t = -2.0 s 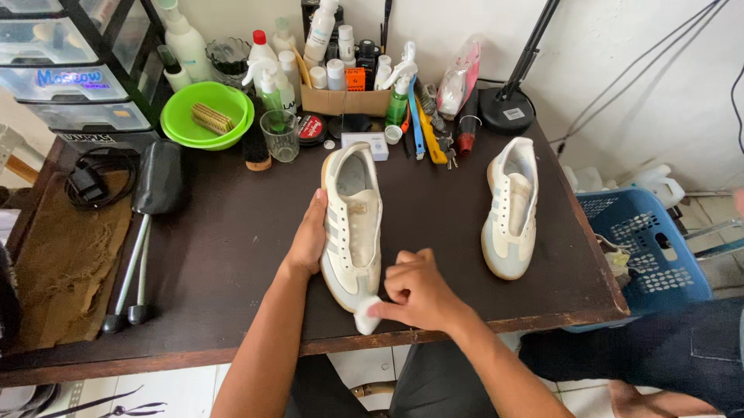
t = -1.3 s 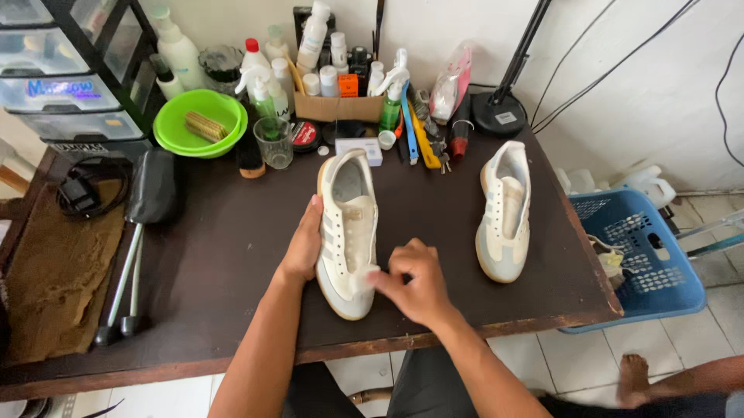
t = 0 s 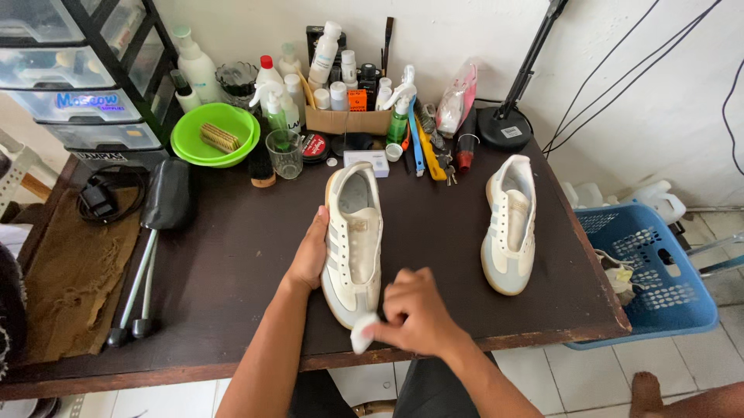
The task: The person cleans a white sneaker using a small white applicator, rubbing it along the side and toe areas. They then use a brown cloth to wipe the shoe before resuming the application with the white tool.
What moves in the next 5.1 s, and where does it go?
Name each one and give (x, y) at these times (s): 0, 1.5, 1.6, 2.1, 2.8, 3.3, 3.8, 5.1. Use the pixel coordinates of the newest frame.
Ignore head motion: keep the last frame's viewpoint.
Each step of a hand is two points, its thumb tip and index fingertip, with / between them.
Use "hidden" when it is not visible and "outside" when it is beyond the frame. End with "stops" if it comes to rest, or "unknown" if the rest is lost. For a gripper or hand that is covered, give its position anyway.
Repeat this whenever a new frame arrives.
white applicator brush with black handle: (370, 331) (361, 316) (371, 328) (372, 316) (370, 329) (373, 318) (352, 259) (337, 271)
right hand: (361, 341)/(404, 332) (358, 321)/(400, 323) (363, 331)/(407, 331) (368, 322)/(412, 323) (363, 336)/(405, 331) (366, 324)/(411, 326) (350, 263)/(392, 281) (338, 276)/(377, 289)

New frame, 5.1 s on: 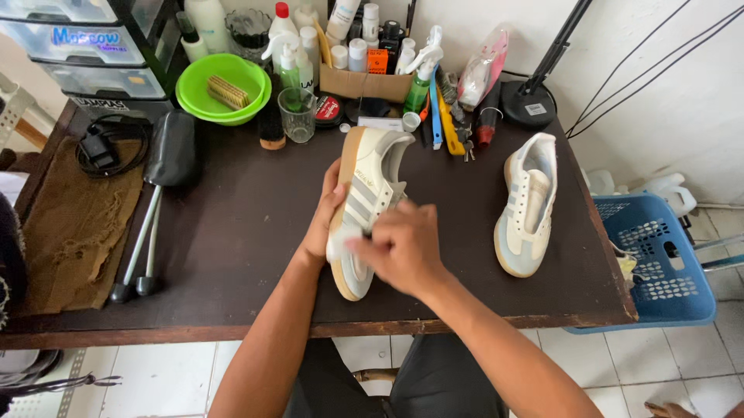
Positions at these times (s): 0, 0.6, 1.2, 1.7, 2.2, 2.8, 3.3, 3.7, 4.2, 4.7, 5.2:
white sneaker with grey stripes: (366, 209) (369, 211) (366, 211) (354, 195) (331, 201) (327, 202) (346, 197) (369, 286) (370, 293) (367, 294) (369, 261)
white applicator brush with black handle: (349, 242) (375, 302) (372, 236) (421, 255) (393, 214) (401, 252) (464, 170) (410, 178) (386, 263) (417, 200) (419, 178)
left hand: (341, 189)/(349, 162) (344, 190)/(353, 162) (346, 192)/(353, 164) (322, 185)/(336, 167) (306, 183)/(353, 184) (306, 179)/(362, 191) (314, 185)/(375, 178) (383, 218)/(401, 186) (383, 215)/(404, 191) (388, 217)/(410, 189) (377, 189)/(396, 164)
right hand: (349, 247)/(389, 262) (366, 306)/(409, 300) (371, 238)/(408, 256) (419, 254)/(440, 284) (391, 211)/(409, 240) (403, 256)/(415, 281) (441, 196)/(452, 200) (410, 206)/(424, 206) (376, 265)/(404, 255) (411, 186)/(432, 202) (420, 170)/(431, 180)

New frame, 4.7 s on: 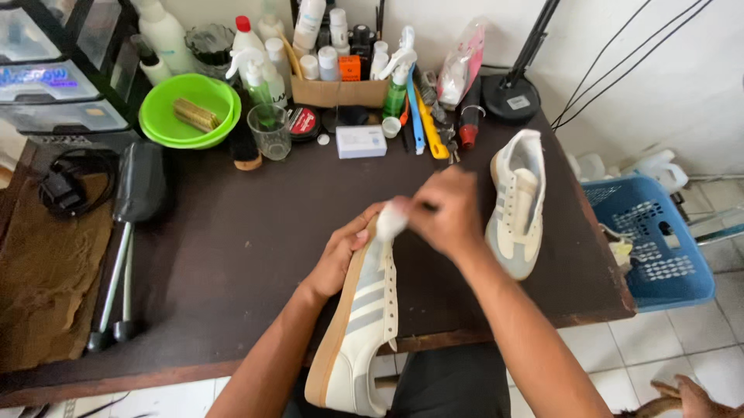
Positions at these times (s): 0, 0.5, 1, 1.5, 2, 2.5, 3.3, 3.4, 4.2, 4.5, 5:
white sneaker with grey stripes: (355, 319) (356, 282) (352, 267) (353, 262) (350, 265) (352, 268) (344, 268) stops
white applicator brush with black handle: (399, 216) (400, 192) (359, 208) (394, 157) (400, 164) (386, 178) (395, 171) (404, 170) (392, 192) (388, 189) (438, 180)
left hand: (370, 237)/(392, 204) (357, 207)/(376, 177) (350, 189)/(368, 162) (352, 192)/(370, 161) (357, 195)/(378, 162) (360, 198)/(380, 166) (349, 195)/(370, 166) (344, 193)/(366, 165) (347, 199)/(388, 178) (349, 202)/(391, 185) (331, 195)/(352, 168)
right hand: (392, 203)/(415, 216) (400, 184)/(413, 192) (346, 201)/(370, 201) (389, 148)/(412, 160) (397, 155)/(409, 167) (384, 166)/(395, 176) (395, 160)/(407, 175) (403, 159)/(417, 175) (394, 167)/(403, 192) (386, 170)/(401, 190) (408, 167)/(408, 155)

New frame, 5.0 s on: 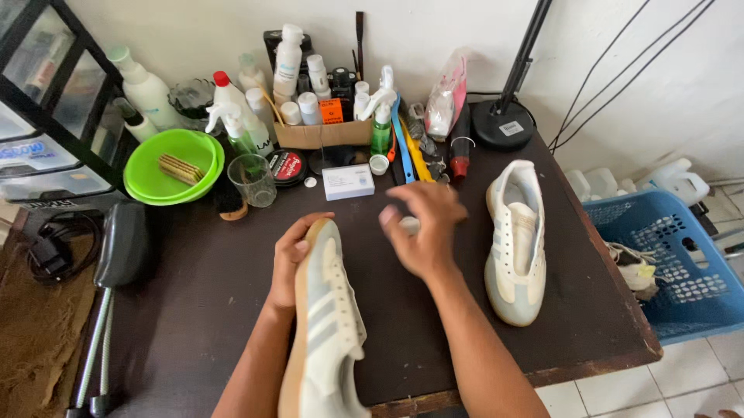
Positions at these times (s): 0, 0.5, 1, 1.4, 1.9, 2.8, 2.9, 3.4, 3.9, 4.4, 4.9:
white sneaker with grey stripes: (325, 325) (322, 322) (320, 323) (320, 323) (320, 320) (325, 320) (322, 321) (308, 306) (327, 302) (323, 309) (321, 310)
left hand: (308, 249)/(332, 216) (307, 248)/(332, 216) (307, 248)/(332, 218) (307, 250)/(333, 219) (307, 248)/(333, 218) (313, 249)/(334, 222) (312, 250)/(335, 220) (287, 236)/(301, 211) (304, 250)/(309, 239) (282, 262)/(239, 245) (273, 267)/(217, 261)
right hand: (389, 213)/(389, 200) (337, 299)/(317, 269) (343, 266)/(332, 236) (335, 314)/(318, 292) (339, 288)/(320, 270) (349, 290)/(324, 282) (365, 263)/(335, 242) (330, 282)/(329, 220) (352, 254)/(347, 220) (352, 249)/(351, 229) (359, 246)/(357, 239)

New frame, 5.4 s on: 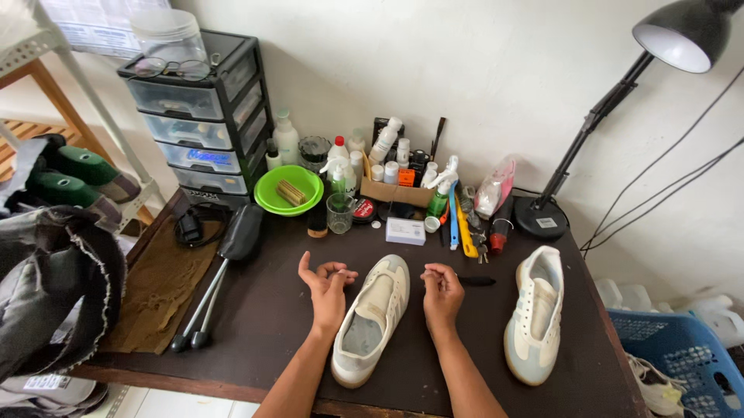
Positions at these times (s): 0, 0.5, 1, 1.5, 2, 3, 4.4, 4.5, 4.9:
brown cloth: (160, 284) (160, 284) (160, 284) (160, 284) (160, 284) (146, 237) (435, 276) (427, 300) (564, 338)
left hand: (342, 278)/(306, 260) (314, 294)/(272, 273) (173, 346)/(163, 326) outside/(135, 415) (168, 355)/(141, 338) (102, 215)/(104, 239) (373, 220)/(377, 203) (385, 237)/(391, 210) (348, 278)/(352, 289)
right hand: (429, 278)/(426, 272) (427, 279)/(424, 273) (429, 280)/(425, 273) (427, 277)/(423, 274) (426, 280)/(423, 274) (424, 280)/(421, 275) (467, 300)/(459, 243) (445, 327)/(450, 284) (565, 376)/(577, 323)

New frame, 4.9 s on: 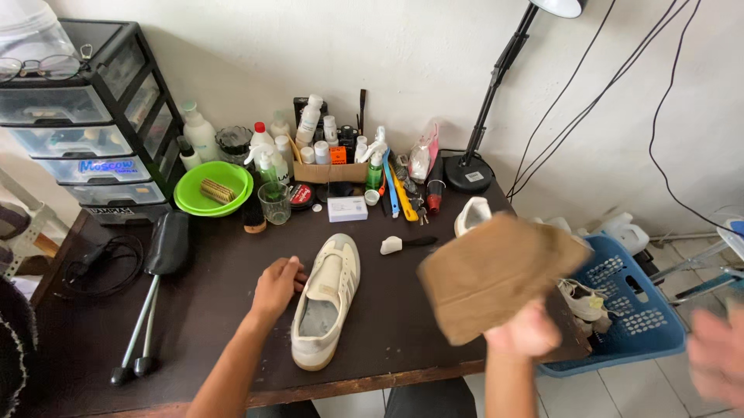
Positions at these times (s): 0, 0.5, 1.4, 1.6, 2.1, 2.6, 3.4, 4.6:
white sneaker with grey stripes: (325, 300) (325, 300) (329, 269) (325, 264) (318, 276) (316, 300) (295, 311) (320, 316)
white applicator brush with black handle: (407, 244) (407, 244) (395, 238) (387, 237) (383, 241) (390, 246) (382, 246) (347, 258)
brown cloth: (500, 274) (569, 288) hidden hidden hidden hidden hidden hidden
left hand: (296, 264)/(303, 274) (311, 270)/(317, 287) (317, 267)/(318, 263) (320, 262)/(319, 254) (308, 268)/(317, 246) (310, 272)/(318, 260) (286, 249)/(307, 232) (317, 253)/(333, 240)
right hand: (504, 306)/(508, 258) (541, 334)/(640, 315) (392, 252)/(395, 235) (383, 241)/(382, 233) (389, 241)/(378, 234) (395, 253)/(386, 239) (389, 251)/(364, 247) (356, 252)/(351, 258)

